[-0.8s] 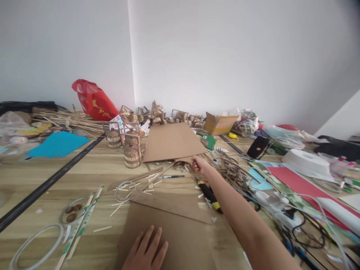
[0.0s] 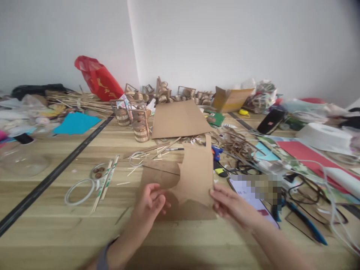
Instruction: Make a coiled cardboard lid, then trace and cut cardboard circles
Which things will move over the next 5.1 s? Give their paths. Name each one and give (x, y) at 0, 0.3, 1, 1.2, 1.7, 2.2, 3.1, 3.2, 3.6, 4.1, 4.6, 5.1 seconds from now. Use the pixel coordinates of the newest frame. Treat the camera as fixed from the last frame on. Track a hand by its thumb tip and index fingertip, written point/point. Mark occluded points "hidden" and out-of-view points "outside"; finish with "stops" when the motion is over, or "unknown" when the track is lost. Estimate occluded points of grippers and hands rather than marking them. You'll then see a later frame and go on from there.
long cardboard strip: (163, 167) (163, 167) (172, 157) (175, 157) (180, 158) stops
cardboard scrap with curved cutouts: (195, 176) (161, 191) (173, 189) (168, 184) (168, 185) (166, 176) (166, 176) (166, 176) (166, 176) (166, 176) (166, 176) (167, 181)
white tape roll: (79, 192) (79, 192) (79, 192) (79, 192) (76, 191) (157, 213) (166, 189) (167, 190) (170, 200) (171, 207) (171, 208) (168, 195)
left hand: (163, 194)/(162, 187) (148, 201)/(147, 198) (159, 198)/(164, 194) (156, 195)/(148, 181) (77, 197)/(84, 198) (148, 210)/(150, 227) (155, 213)/(159, 200) (157, 217)/(160, 206) (159, 232)/(160, 217) (161, 235)/(160, 212) (159, 232)/(159, 211) (154, 210)/(159, 199)
right hand: (206, 190)/(209, 198) (181, 198)/(184, 201) (192, 158)/(189, 154) (189, 163)/(186, 160) (178, 208)/(170, 198) (159, 232)/(158, 183) (173, 198)/(171, 199) (174, 199)/(173, 202) (177, 211)/(176, 214) (178, 220)/(177, 222) (186, 219)/(180, 212) (186, 214)/(182, 203)

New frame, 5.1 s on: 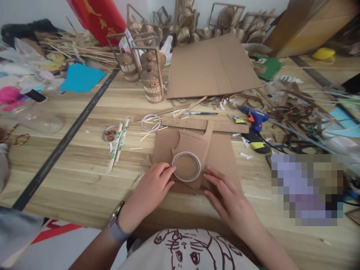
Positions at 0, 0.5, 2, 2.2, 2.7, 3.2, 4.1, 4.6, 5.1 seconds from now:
cardboard scrap with curved cutouts: (189, 157) (193, 162) (199, 160) stops
white tape roll: (186, 167) (183, 173) (187, 170) (188, 169) (187, 170) (188, 171) stops
left hand: (170, 179)/(176, 169) (160, 173)/(175, 163) (180, 185)/(177, 159) (179, 185)/(176, 159) (178, 185)/(177, 159) (177, 182)/(177, 160) (178, 184)/(177, 160) (180, 184)/(178, 160) (183, 179)/(184, 162)
right hand: (208, 190)/(203, 178) (209, 182)/(205, 167) (193, 180)/(195, 159) (194, 180)/(196, 158) (196, 181)/(195, 158) (232, 157)/(228, 147) (192, 183)/(194, 162) (193, 184)/(194, 162) (192, 188)/(193, 163)

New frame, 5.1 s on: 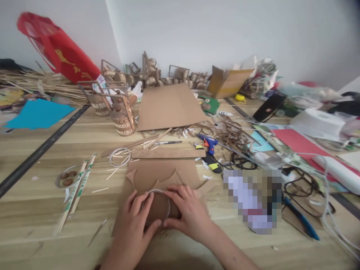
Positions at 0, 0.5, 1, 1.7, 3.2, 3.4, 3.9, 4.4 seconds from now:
black pen: (169, 143) (166, 143) (191, 139) (181, 198) (177, 200) (168, 203) (181, 201) (170, 204)
right hand: (163, 225)/(162, 194) (167, 145)/(168, 140) (189, 139)/(199, 144) (170, 198)/(170, 199) (164, 198)/(162, 199) (157, 206)/(153, 206) (167, 197)/(164, 198) (157, 206)/(154, 205)

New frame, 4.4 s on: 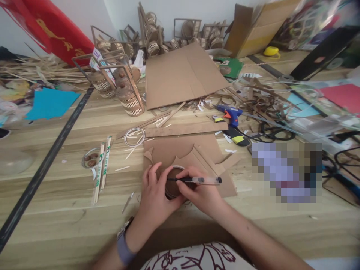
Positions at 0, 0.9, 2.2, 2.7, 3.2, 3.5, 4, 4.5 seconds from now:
black pen: (195, 180) (204, 173) (194, 184) (193, 182) (193, 178) (194, 174) (194, 171) (194, 159)
right hand: (180, 181)/(177, 181) (188, 173)/(187, 174) (179, 184)/(177, 186) (180, 184)/(179, 188) (179, 184)/(179, 188) (182, 180)/(182, 185) (185, 182)/(184, 186) (188, 173)/(187, 177)

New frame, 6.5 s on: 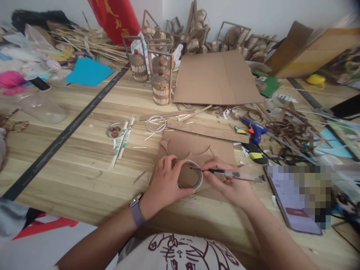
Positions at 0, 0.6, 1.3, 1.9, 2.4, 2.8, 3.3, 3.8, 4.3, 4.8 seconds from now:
black pen: (226, 173) (217, 183) (210, 164) (217, 174) (209, 191) (209, 177) (223, 181) (206, 182) (227, 156) (204, 192)
right hand: (205, 170)/(201, 171) (197, 174)/(192, 173) (200, 168)/(205, 180) (199, 168)/(195, 170) (190, 178)/(185, 178) (191, 173)/(187, 175) (202, 174)/(198, 179) (192, 178)/(188, 182) (212, 156)/(209, 166) (203, 187)/(198, 193)

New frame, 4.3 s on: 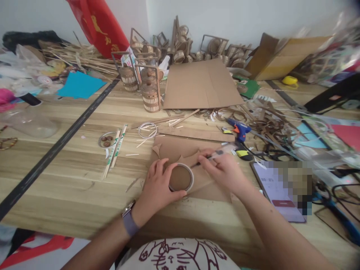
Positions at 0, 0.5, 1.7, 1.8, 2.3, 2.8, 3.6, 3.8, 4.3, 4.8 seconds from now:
cardboard scrap with curved cutouts: (190, 167) (190, 167) (181, 175) stops
white tape roll: (181, 178) (178, 179) (191, 177) (190, 177) stops
black pen: (211, 156) (196, 193) (210, 195) (208, 195) (213, 190) (209, 187) (211, 184) stops
left hand: (180, 191)/(176, 166) (178, 188)/(176, 165) (170, 192)/(176, 167) (175, 192)/(181, 167) (180, 191)/(182, 163) (178, 190)/(180, 164) (181, 189)/(183, 164) stops
right hand: (198, 157)/(196, 167) (194, 188)/(189, 194) (211, 189)/(204, 199) (209, 189)/(202, 199) (206, 187)/(204, 192) (199, 187)/(201, 186) (199, 186)/(203, 183) stops

